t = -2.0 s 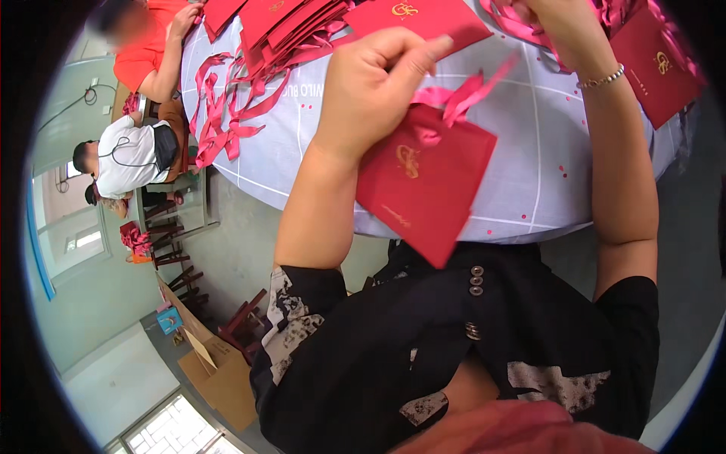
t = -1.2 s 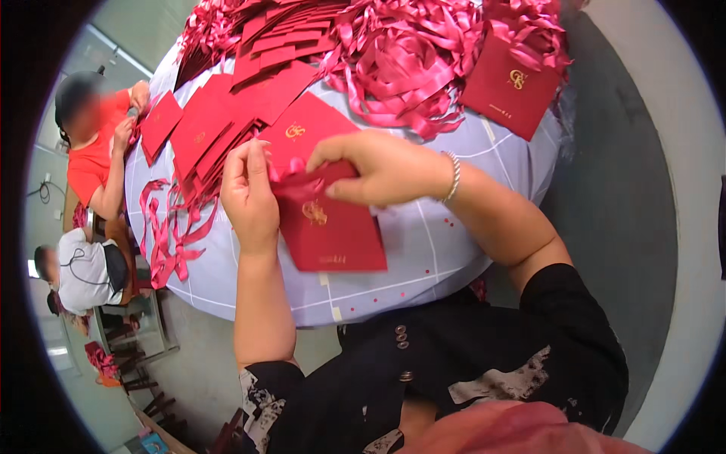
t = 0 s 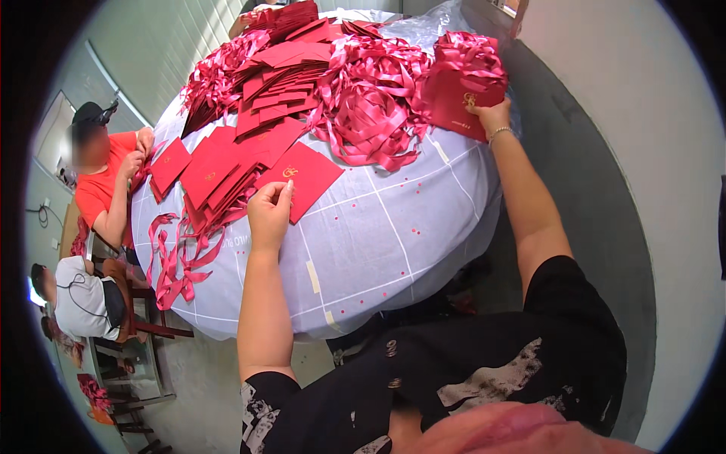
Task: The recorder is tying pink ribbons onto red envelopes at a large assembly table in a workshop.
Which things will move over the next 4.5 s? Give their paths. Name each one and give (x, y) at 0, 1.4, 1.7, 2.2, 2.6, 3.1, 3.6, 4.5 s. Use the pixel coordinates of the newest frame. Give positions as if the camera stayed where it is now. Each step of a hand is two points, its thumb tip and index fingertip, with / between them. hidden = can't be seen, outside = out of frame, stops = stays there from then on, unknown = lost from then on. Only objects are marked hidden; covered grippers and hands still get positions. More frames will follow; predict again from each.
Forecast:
red paper gift bag with gold logo: (463, 104) (449, 112) stops
red paper gift bag with gold logo: (301, 179) (316, 201) (312, 214) (330, 210) (332, 218) (327, 216) (326, 220) (317, 225)
left hand: (286, 188)/(288, 194) (317, 206)/(287, 175) (317, 205)/(290, 182) (312, 208)/(296, 191) (314, 213)/(299, 196) (305, 208)/(295, 198) (303, 212)/(293, 201) (296, 211)/(293, 199)
right hand: (461, 110)/(489, 95) (328, 232)/(313, 191) (336, 240)/(311, 203) (331, 126)/(340, 116) (329, 141)/(333, 133) (332, 144)/(334, 143) (310, 156)/(325, 149) (310, 196)/(302, 193)

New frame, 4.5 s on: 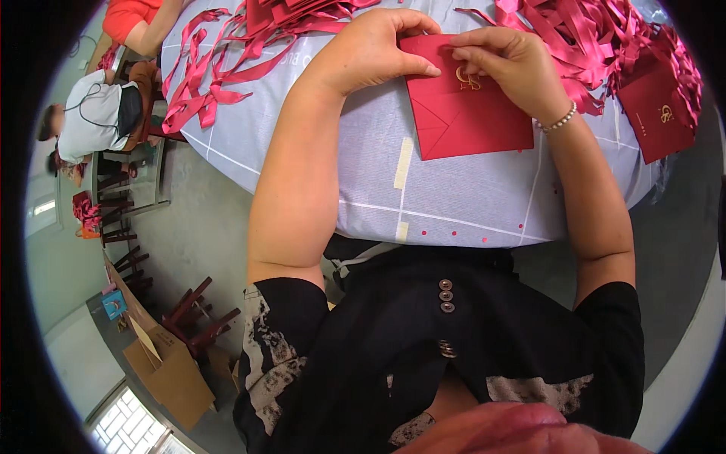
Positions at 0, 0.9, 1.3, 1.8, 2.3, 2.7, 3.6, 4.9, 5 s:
red paper gift bag with gold logo: (467, 100) (466, 106) (482, 103) (488, 114) (494, 126) (460, 118) (461, 119) (448, 111) (449, 111)
pink satin ribbon: hidden hidden hidden hidden hidden (439, 64) (501, 29) (462, 73) (464, 73)
left hand: (445, 61)/(444, 41) (430, 61)/(438, 41) (445, 63)/(459, 33) (458, 70)/(456, 50) (472, 83)/(473, 70) (416, 61)/(412, 50) (448, 54)/(443, 64) (447, 56)/(444, 47) (446, 55)/(442, 47)
right hand: (465, 52)/(453, 41) (441, 55)/(444, 47) (472, 32)/(476, 21) (474, 65)/(473, 47) (472, 45)/(485, 40) (465, 90)/(467, 73) (554, 7)/outside (474, 51)/(467, 42) (471, 52)/(466, 46)

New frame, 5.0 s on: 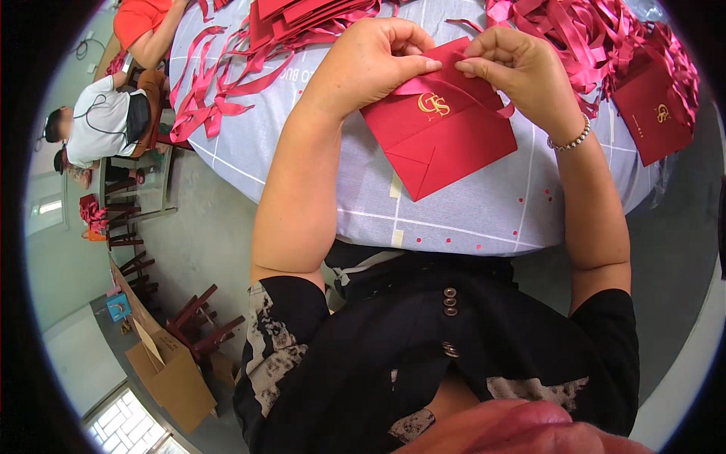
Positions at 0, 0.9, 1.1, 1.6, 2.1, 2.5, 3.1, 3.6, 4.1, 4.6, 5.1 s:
red paper gift bag with gold logo: (440, 121) (441, 127) (443, 126) (450, 137) (442, 156) (445, 171) (452, 181) (447, 169) (444, 121) (382, 100) (455, 105)
pink satin ribbon: (454, 84) (443, 95) (443, 96) (460, 109) (486, 136) (498, 166) (476, 112) (487, 67) (474, 45) (445, 50) (450, 42)
pink satin ribbon: hidden hidden hidden hidden hidden hidden hidden hidden hidden (480, 27) (531, 45)
left hand: (436, 67)/(433, 59) (438, 70)/(436, 61) (437, 70)/(437, 60) (451, 84)/(456, 67) (457, 108)/(467, 94) (467, 122)/(474, 104) (466, 136)/(465, 129) (475, 119)/(468, 117) (351, 33)/(386, 6) outside (417, 38)/(423, 21)
right hand: (460, 63)/(456, 57) (459, 61)/(455, 50) (462, 63)/(457, 52) (479, 78)/(486, 60) (473, 112)/(472, 84) (480, 100)/(469, 86) (463, 44)/(445, 53) (471, 41)/(456, 28) (517, 13)/(513, 8) (505, 32)/(500, 23) (536, 14)/(526, 1)

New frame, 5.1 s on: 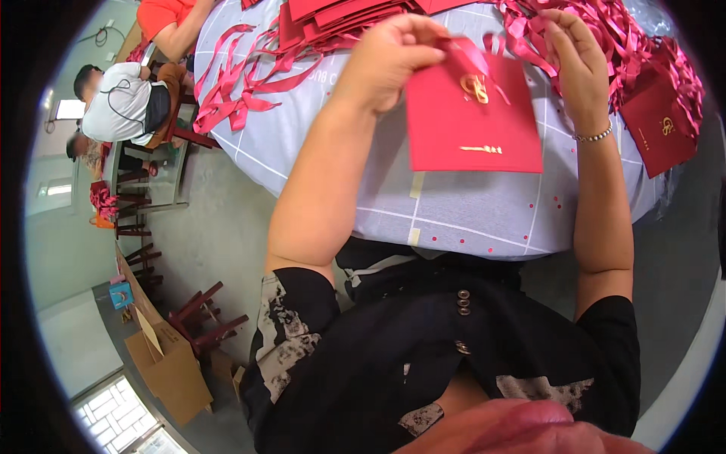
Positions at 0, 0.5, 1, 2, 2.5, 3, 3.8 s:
red paper gift bag with gold logo: (473, 113) (466, 134) (473, 133) (469, 115) (475, 124) (483, 119) (513, 143)
pink satin ribbon: (471, 54) (443, 44) (451, 40) (454, 36) (462, 42) (463, 38) (477, 50)
pink satin ribbon: (544, 59) hidden hidden hidden hidden hidden (512, 116)
left hand: (440, 49)/(446, 34) (420, 60)/(408, 57) (446, 98)/(442, 81) (431, 73)/(439, 62) (435, 79)/(442, 63) (452, 74)/(454, 69) (481, 101)/(503, 75)
right hand: (549, 30)/(541, 17) (478, 85)/(465, 76) (473, 75)/(468, 66) (466, 74)/(463, 72) (467, 76)/(466, 74) (472, 81)/(471, 78) (488, 78)/(494, 80)

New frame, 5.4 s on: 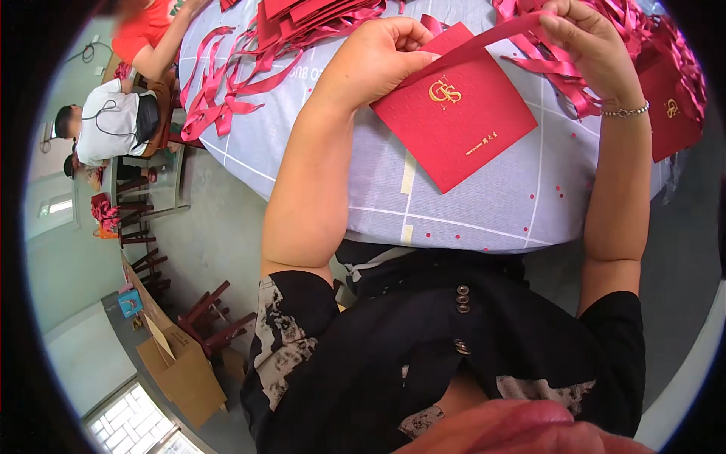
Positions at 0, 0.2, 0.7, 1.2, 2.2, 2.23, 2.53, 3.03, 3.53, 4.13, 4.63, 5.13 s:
red paper gift bag with gold logo: (454, 110) (457, 109) (458, 112) (458, 114) (467, 126) (468, 127) (474, 134) (460, 165) (476, 164) (477, 181) (488, 118) (657, 99)
pink satin ribbon: (432, 24) (434, 23) (435, 21) (436, 21) (448, 25) (447, 25) (459, 32) (433, 49) (436, 49) hidden hidden hidden
pink satin ribbon: (482, 41) (478, 39) (473, 94) (468, 88) (495, 98) (494, 99) (503, 105) (501, 160) (509, 91) (485, 134) (476, 25) hidden
left hand: (429, 61)/(430, 51) (441, 59)/(445, 49) (449, 62)/(450, 51) (449, 64)/(451, 53) (452, 72)/(457, 57) (454, 75)/(460, 58) (462, 81)/(470, 56) (472, 116)/(474, 97) (490, 117)/(487, 108) (492, 120)/(484, 125) (466, 50)/(455, 58) (446, 34)/(439, 27)
right hand: (556, 27)/(559, 30) (547, 4)/(544, 5) (489, 47)/(473, 38) (468, 51)/(468, 48) (475, 66)/(472, 61) (475, 67)/(474, 62) (483, 48)/(487, 34) (486, 102)/(487, 88) (488, 16)/(481, 12) (442, 66)/(437, 77) (524, 3)/(511, 20) (701, 121)/(698, 107)

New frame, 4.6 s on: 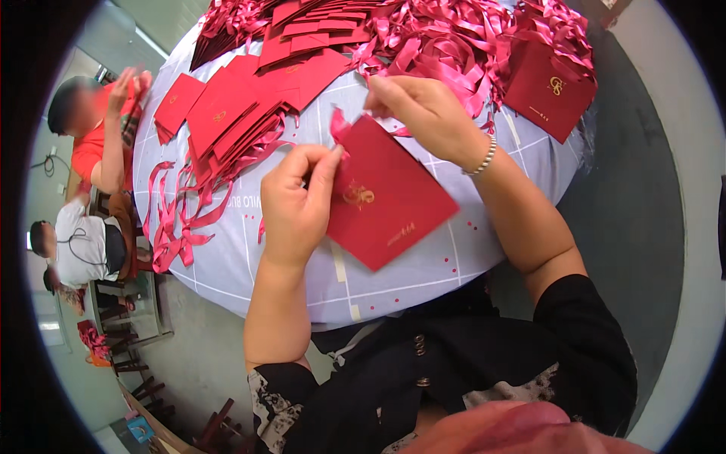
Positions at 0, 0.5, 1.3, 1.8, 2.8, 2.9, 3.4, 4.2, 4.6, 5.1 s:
red paper gift bag with gold logo: (382, 195) (529, 88) (540, 100) stops
stack of flat red paper bags: (223, 112) (223, 112) (223, 112) (223, 112) (223, 112) (223, 112) (223, 112) (248, 47) (344, 121) (360, 165)
pink satin ribbon: (262, 227) (262, 227) (262, 227) (262, 227) (262, 227) (262, 227) (262, 227) (238, 113) (327, 89) hidden
left hand: (337, 156)/(333, 164) (321, 147)/(315, 142) (348, 161)/(345, 155) (352, 162)/(347, 161) (351, 163)/(347, 160) (352, 162)/(348, 161) (365, 168)/(358, 168) (341, 140)/(332, 141) (254, 110)/(257, 120) (329, 141)/(310, 134)
right hand: (367, 92)/(369, 106) (574, 75)/(567, 64) unknown

